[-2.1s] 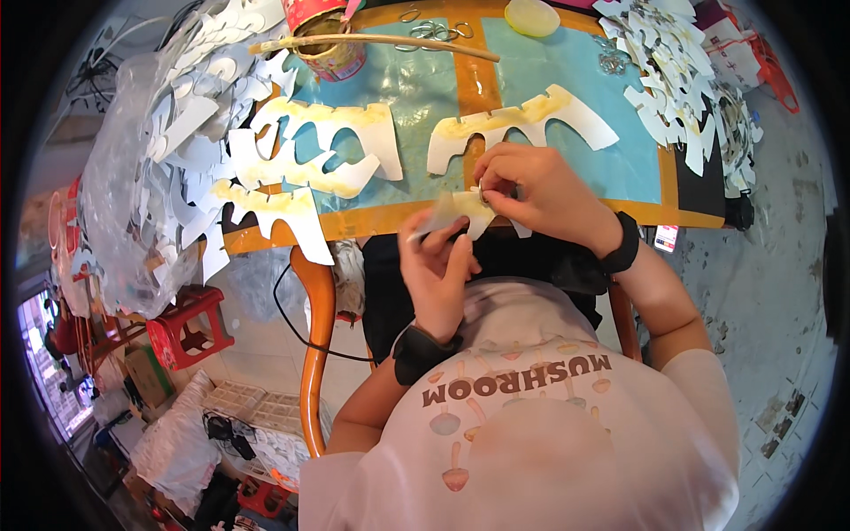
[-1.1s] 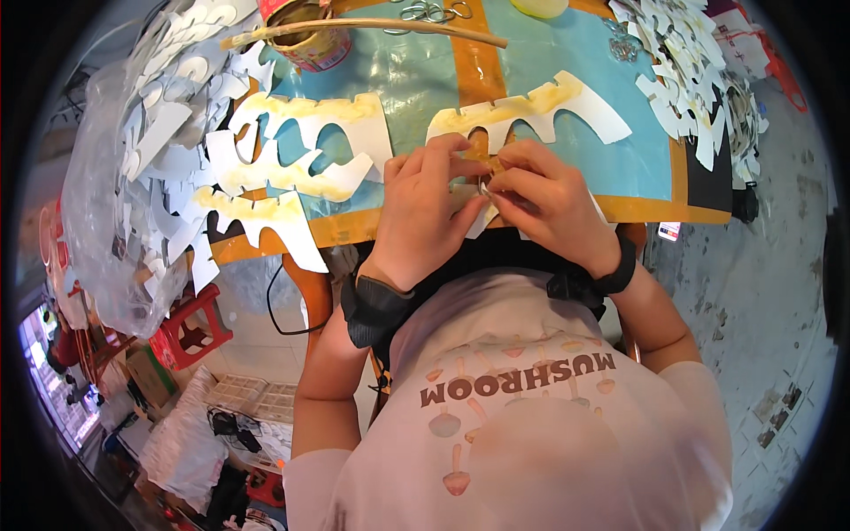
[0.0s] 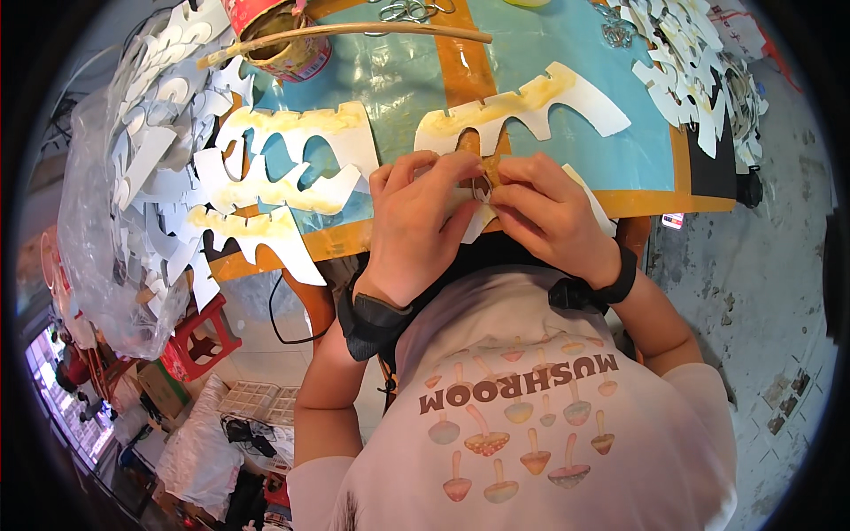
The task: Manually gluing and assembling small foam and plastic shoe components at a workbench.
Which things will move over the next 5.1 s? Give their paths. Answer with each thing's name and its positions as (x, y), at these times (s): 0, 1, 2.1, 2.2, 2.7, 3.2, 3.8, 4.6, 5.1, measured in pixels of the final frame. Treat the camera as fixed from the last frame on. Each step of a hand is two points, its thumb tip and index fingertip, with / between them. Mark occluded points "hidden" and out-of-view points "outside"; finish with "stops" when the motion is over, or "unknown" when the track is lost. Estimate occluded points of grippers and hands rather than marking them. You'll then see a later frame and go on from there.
left hand: (466, 204)/(472, 167) (448, 219)/(462, 200) (436, 236)/(473, 201) (436, 237)/(472, 201) (438, 232)/(465, 191) (463, 216)/(470, 187) (477, 211)/(484, 197) (479, 204)/(480, 192) (459, 216)/(469, 208)

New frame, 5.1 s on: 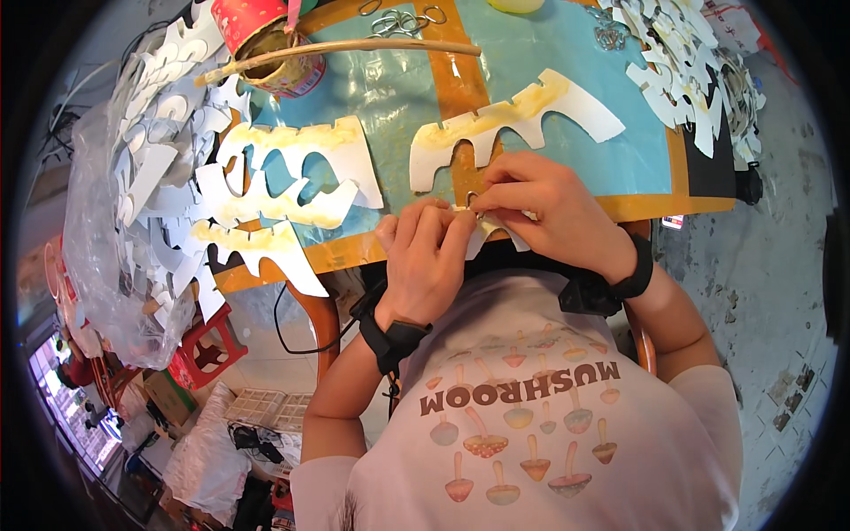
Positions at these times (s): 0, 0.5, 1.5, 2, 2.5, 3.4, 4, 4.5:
white notched shoe upper piece: (494, 226) (505, 221) (491, 230) (488, 232) (488, 230) (496, 218) (495, 218) (512, 220)
left hand: (457, 226)/(466, 218) (474, 216)/(477, 206) (480, 232)/(477, 214) (466, 237)/(473, 226) (467, 246)/(478, 236) (476, 233)/(488, 202) (479, 232)/(479, 204) (475, 245)/(490, 224)
right hand: (494, 214)/(488, 206) (518, 187)/(503, 173) (502, 225)/(492, 215) (498, 222)/(490, 214) (495, 225)/(493, 219) (516, 235)/(504, 222) (513, 233)/(503, 219) (539, 218)/(515, 199)

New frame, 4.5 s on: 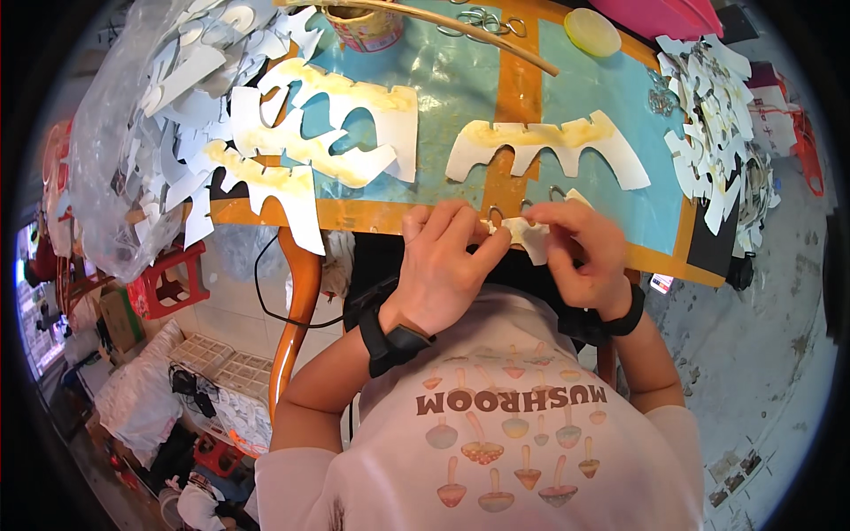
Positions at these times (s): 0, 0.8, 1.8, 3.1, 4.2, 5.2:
white notched shoe upper piece: (526, 235) (504, 241) (500, 240) (495, 241) (515, 230) (518, 230)
left hand: (482, 249)/(504, 233) (482, 238)/(490, 200) (461, 239)/(476, 228) (474, 232)/(490, 214) (444, 257)/(466, 245) (442, 264)/(476, 238)
right hand: (551, 241)/(537, 216) (519, 252)/(509, 223) (517, 262)/(501, 230) (510, 244)/(509, 226) (529, 274)/(513, 249) (527, 286)/(508, 271)

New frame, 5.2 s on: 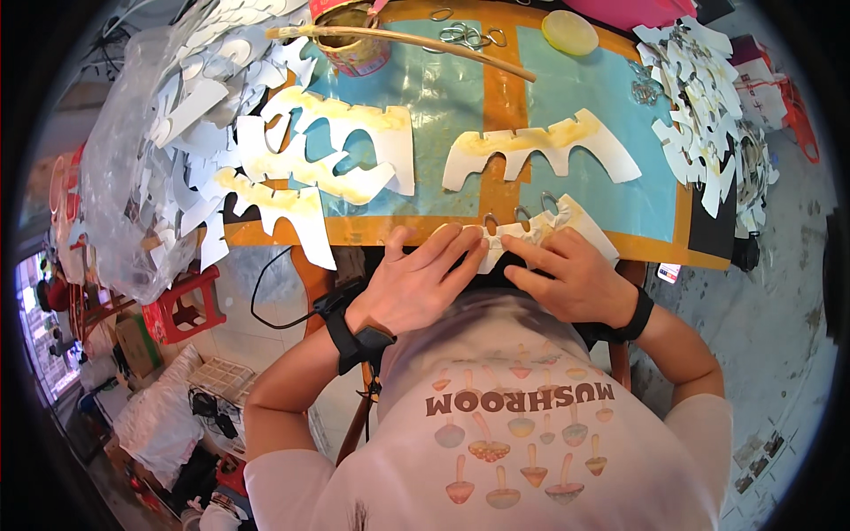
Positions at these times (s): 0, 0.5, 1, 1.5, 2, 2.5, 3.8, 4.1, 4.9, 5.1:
white notched shoe upper piece: (518, 232) (522, 230) (542, 227) (543, 229) (518, 230) (524, 226) (524, 226) (524, 227) (505, 231) (514, 203)
metal ring: (490, 223) (493, 219) (508, 210) (508, 213) (508, 205) (505, 212) (502, 215) (504, 213) (504, 210) (517, 182)
metal ring: hidden hidden hidden (544, 50) (504, 223) (508, 259) (508, 271) (524, 268) (519, 230) (535, 203)
left hand: (449, 271)/(479, 243) (461, 264)/(486, 237) (469, 259)/(502, 225) (472, 269)/(497, 240) (466, 272)/(494, 240) (459, 244)/(460, 223) (467, 275)/(494, 245) (462, 258)/(484, 216) (466, 243)/(437, 231) (473, 236)/(443, 218)
right hand: (531, 286)/(511, 272) (529, 279)/(503, 255) (550, 85)/(546, 71) (547, 59)/(549, 54) (528, 216)/(519, 208) (527, 256)/(521, 243) (527, 269)/(511, 250) (537, 264)/(523, 248) (535, 234)/(531, 222) (549, 206)/(545, 208)

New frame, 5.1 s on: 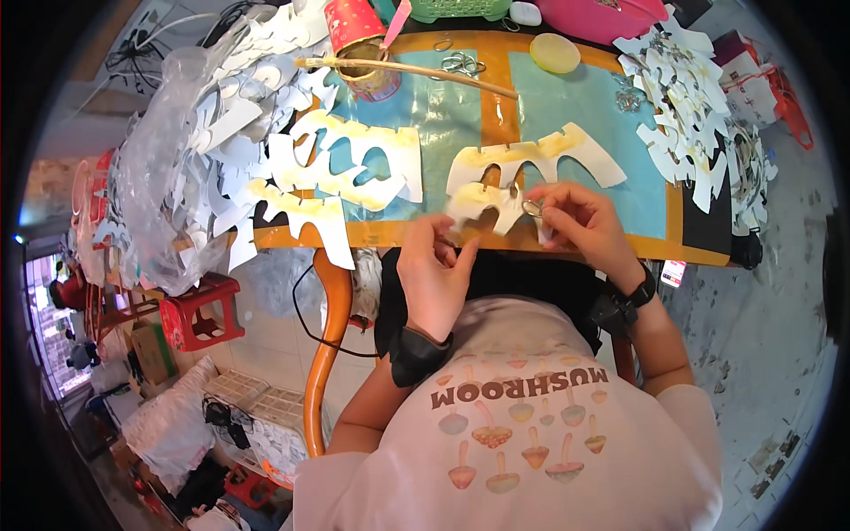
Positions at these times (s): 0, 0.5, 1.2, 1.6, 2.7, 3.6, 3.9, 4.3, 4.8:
white notched shoe upper piece: (513, 210) (520, 216) (509, 231) (500, 229) (548, 200) (541, 205) (536, 207) (535, 208) (542, 206)
metal ring: (514, 191) (507, 197) hidden hidden hidden hidden (492, 216) stops
metal ring: (531, 208) (546, 208) (491, 208) (474, 194) (472, 227) (465, 227) stops
left hand: (477, 242)/(450, 225) (467, 223)/(455, 226) (464, 225)/(455, 211) (463, 227)/(446, 207) (465, 268)/(434, 227) (457, 234)/(457, 198) (432, 232)/(441, 202) (448, 255)/(468, 234) (435, 252)/(460, 235)
right hand: (543, 211)/(540, 213) (559, 197)/(550, 199) (503, 203)/(498, 197) (489, 200)/(481, 179) (477, 229)/(479, 222) (478, 245)/(480, 236) (492, 254)/(478, 240) (490, 253)/(477, 238) (491, 246)/(478, 210)

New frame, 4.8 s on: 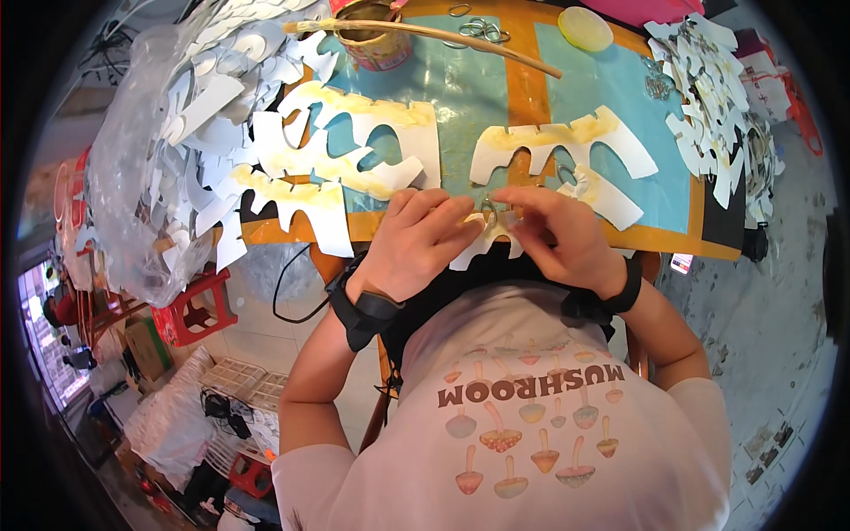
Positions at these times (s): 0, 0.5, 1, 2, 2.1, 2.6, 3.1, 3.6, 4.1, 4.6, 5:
white notched shoe upper piece: (571, 195) (568, 195) (566, 197) (568, 195) (580, 192) (539, 210) (581, 193) stops
left hand: (450, 242)/(479, 224) (447, 237)/(471, 222) (449, 261)/(475, 222) (473, 243)/(485, 226) (471, 242)/(485, 226) (478, 251)/(487, 225) (484, 234)/(486, 218) (475, 241)/(482, 229) (474, 252)/(478, 238) (479, 235)/(486, 218) (478, 249)/(487, 229)
right hand: (513, 236)/(503, 198) (510, 237)/(490, 222) (510, 242)/(490, 224) (512, 235)/(501, 213) (511, 230)/(500, 211) (514, 249)/(500, 240) (508, 223)/(500, 205) (507, 224)/(497, 208) (507, 225)/(503, 217) stops

